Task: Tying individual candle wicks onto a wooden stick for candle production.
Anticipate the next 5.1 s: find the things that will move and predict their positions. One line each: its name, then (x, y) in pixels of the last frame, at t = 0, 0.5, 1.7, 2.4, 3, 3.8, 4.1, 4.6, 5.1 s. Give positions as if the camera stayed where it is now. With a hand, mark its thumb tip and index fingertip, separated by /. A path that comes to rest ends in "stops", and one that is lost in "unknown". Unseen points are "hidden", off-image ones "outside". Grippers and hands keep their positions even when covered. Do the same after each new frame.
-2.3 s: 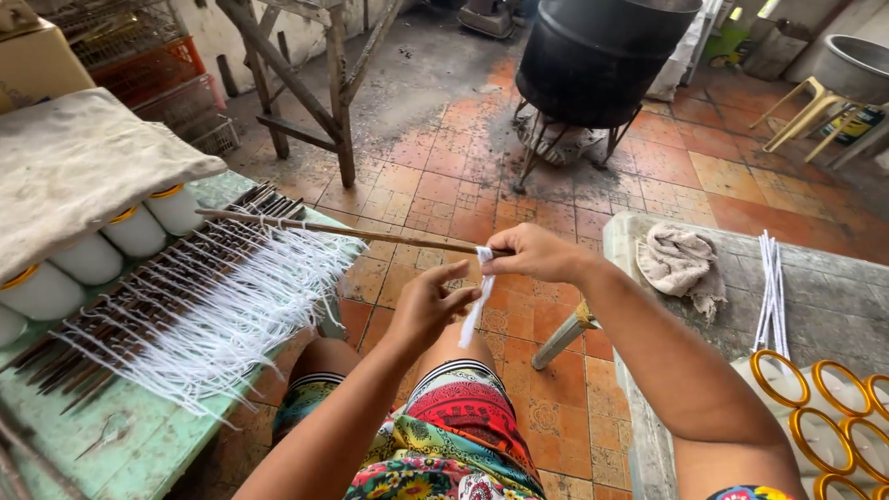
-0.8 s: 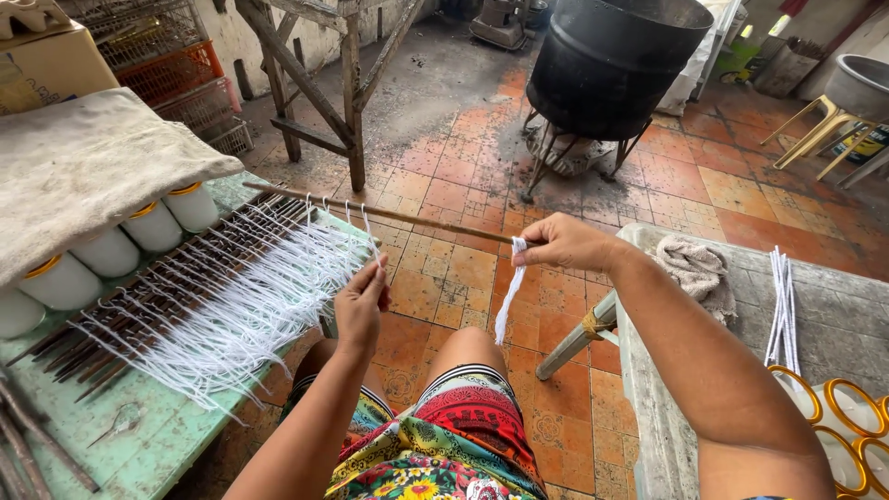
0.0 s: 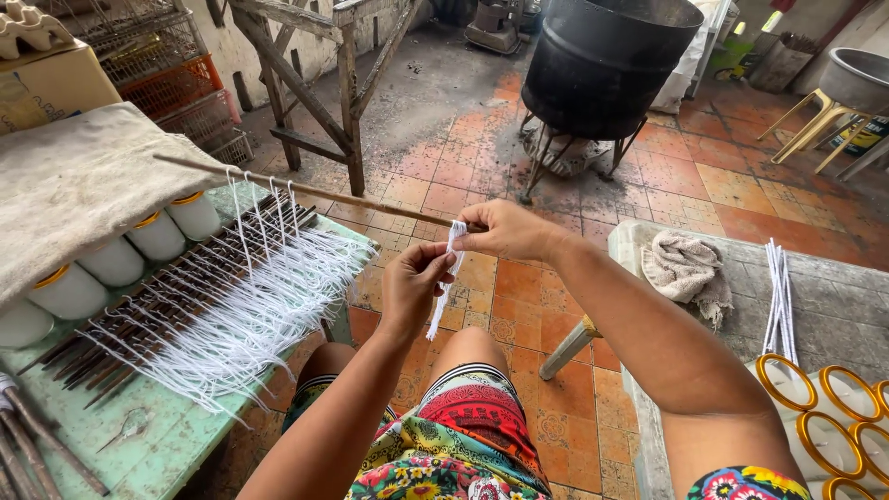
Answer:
wooden stick with white wicks: (317, 192) (302, 206) (289, 233) (272, 197) (280, 207) (291, 194) (282, 194) (291, 210) (304, 199)
left hand: (454, 257)/(450, 250) (414, 253)/(413, 253) (287, 254)/(286, 246) (401, 301)/(402, 299) (317, 226)/(326, 234) (400, 340)/(397, 333) (437, 269)/(423, 250) (341, 229)/(349, 234) (313, 234)/(318, 229)
right hand: (451, 245)/(451, 242) (439, 256)/(444, 253) (436, 263)/(435, 260) (424, 252)/(431, 249) (430, 258)/(435, 256) (430, 248)/(442, 249) (426, 251)/(437, 251) (433, 259)/(443, 260) (441, 255)/(450, 255)

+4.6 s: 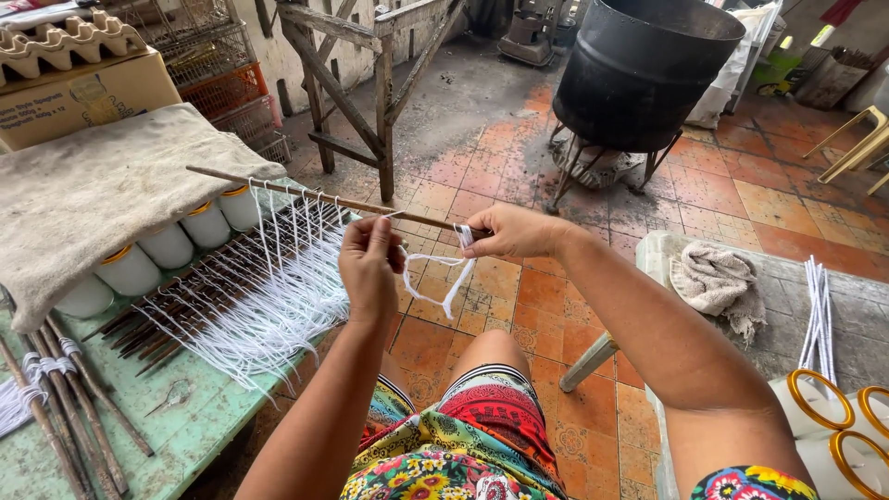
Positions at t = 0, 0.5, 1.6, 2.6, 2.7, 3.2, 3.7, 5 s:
wooden stick with white wicks: (336, 200) (349, 191) (344, 186) (342, 177) (337, 178) (330, 190) (336, 191) (318, 190)
left hand: (381, 219)/(387, 225) (354, 223)/(359, 220) (427, 234)/(431, 239) (428, 293)/(426, 315) (444, 270)/(437, 262) (380, 221)/(387, 220) (402, 293)/(406, 310) (426, 246)/(428, 248)
right hand: (464, 253)/(473, 254) (472, 250)/(481, 251) (463, 248)/(473, 249) (465, 243)/(475, 245) (459, 244)/(469, 246) (459, 251)/(466, 254) (480, 242)/(471, 246) (449, 248)/(451, 247)

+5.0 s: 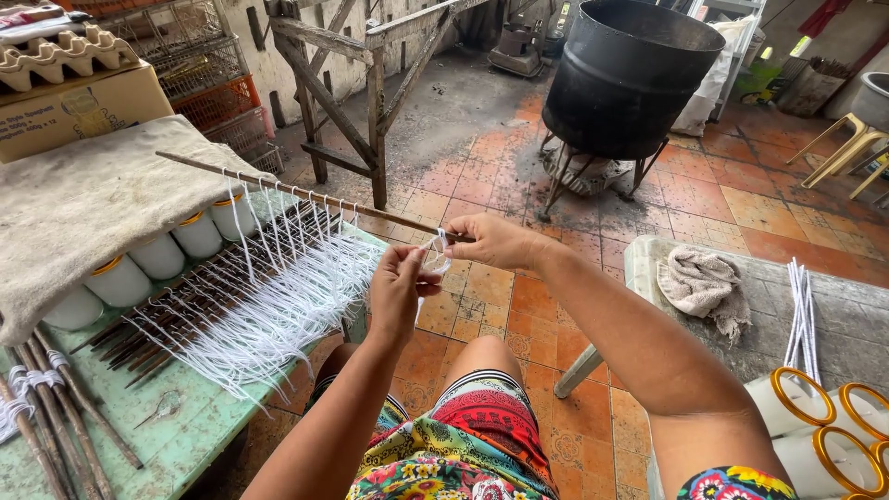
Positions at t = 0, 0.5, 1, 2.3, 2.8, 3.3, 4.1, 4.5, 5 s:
wooden stick with white wicks: (311, 197) (313, 202) (314, 200) (231, 232) (101, 265) (91, 245) (52, 302) (61, 309) (31, 239)
left hand: (418, 252)/(421, 254) (354, 230)/(361, 231) (430, 264)/(436, 269) (352, 270)/(333, 260) (267, 274)/(253, 270) (246, 234)/(238, 236) (144, 288)/(148, 298) (143, 312)/(140, 319) (237, 414)/(223, 434)
right hand: (441, 253)/(443, 252) (441, 257)/(446, 256) (431, 258)/(429, 254) (375, 273)/(378, 273) (292, 281)/(293, 280) (277, 247)/(279, 248) (256, 303)/(261, 303) (276, 298)/(279, 301) (274, 263)/(292, 257)

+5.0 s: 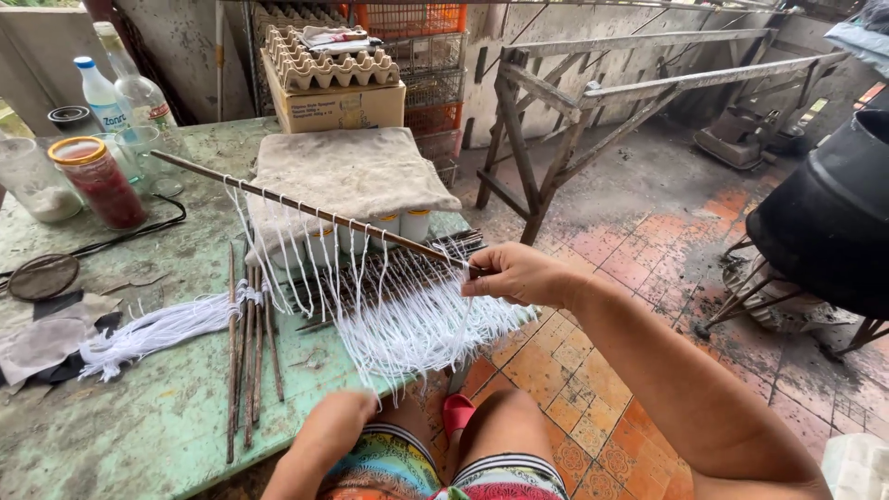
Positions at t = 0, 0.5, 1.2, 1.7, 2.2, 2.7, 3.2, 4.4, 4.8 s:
wooden stick with white wicks: (317, 212) (307, 206) (318, 189) (301, 208) (322, 196) (332, 204) (321, 209) (324, 188) (334, 171)
left hand: (367, 400)/(354, 413) (440, 265)/(439, 271) (388, 284)/(403, 278) (428, 277)/(423, 260) (462, 273)/(459, 276) (398, 255)/(399, 258) (401, 298)/(403, 275) (415, 276)/(425, 271) (431, 408)/(421, 426)
right hand: (461, 294)/(477, 295) (445, 272)/(453, 285) (473, 256)/(465, 255) (462, 247)/(452, 249) (456, 262)/(459, 260) (465, 270)/(471, 270) (463, 278)/(471, 282) (465, 275)/(472, 273) (473, 267)/(483, 270)

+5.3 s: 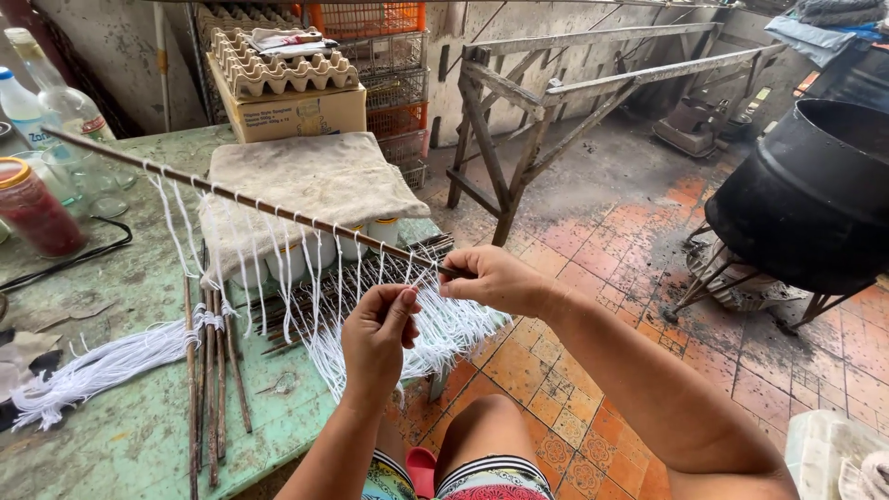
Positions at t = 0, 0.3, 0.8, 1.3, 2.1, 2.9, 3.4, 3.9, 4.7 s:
wooden stick with white wicks: (257, 204) (244, 209) (273, 217) (397, 269) (524, 378) (368, 276) (348, 267) (342, 269) (346, 275)
wooden stick with white wicks: (192, 378) (192, 378) (192, 378) (192, 378) (192, 378) (192, 378) (192, 378) (186, 326) (128, 358)
left hand: (408, 294)/(414, 292) (410, 297)/(418, 299) (431, 374)/(412, 405) (222, 283)/(226, 242) (361, 425)/(380, 387) (252, 326)/(255, 316) (251, 311)/(248, 308) (195, 322)/(190, 322) (206, 392)/(212, 396)
right hand: (437, 287)/(442, 291) (434, 259)/(436, 287) (471, 256)/(461, 266) (570, 287)/(566, 298) (669, 368)/(653, 367) (477, 248)/(483, 239) (441, 243)/(446, 236) (428, 245)/(434, 237) (326, 401)/(316, 359)

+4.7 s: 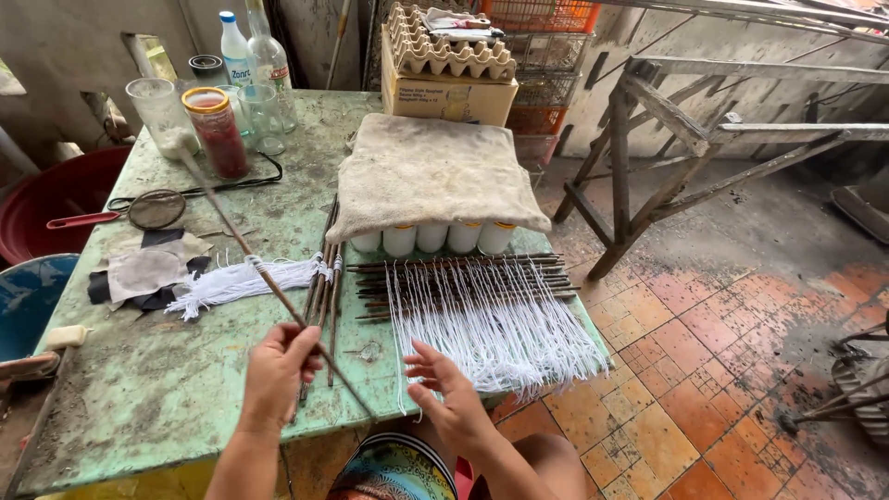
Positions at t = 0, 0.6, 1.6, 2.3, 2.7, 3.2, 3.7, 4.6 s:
wooden stick with white wicks: (279, 293) (322, 346) (399, 233) (432, 200) (423, 251) (460, 269) (470, 234) (448, 248)
left hand: (312, 334)/(315, 339) (332, 278)/(370, 268) (502, 347)/(504, 336) (498, 333)/(502, 339) (456, 294)/(465, 298) (335, 233)/(344, 238) (397, 323)/(398, 316) (415, 246)/(427, 255)
right hand: (412, 385)/(413, 340) (510, 342)/(495, 328) (514, 328)/(512, 326) (519, 328)/(523, 325) (531, 349)/(534, 349) (568, 356)/(580, 366) (584, 352)/(591, 361) (557, 354)/(562, 358)

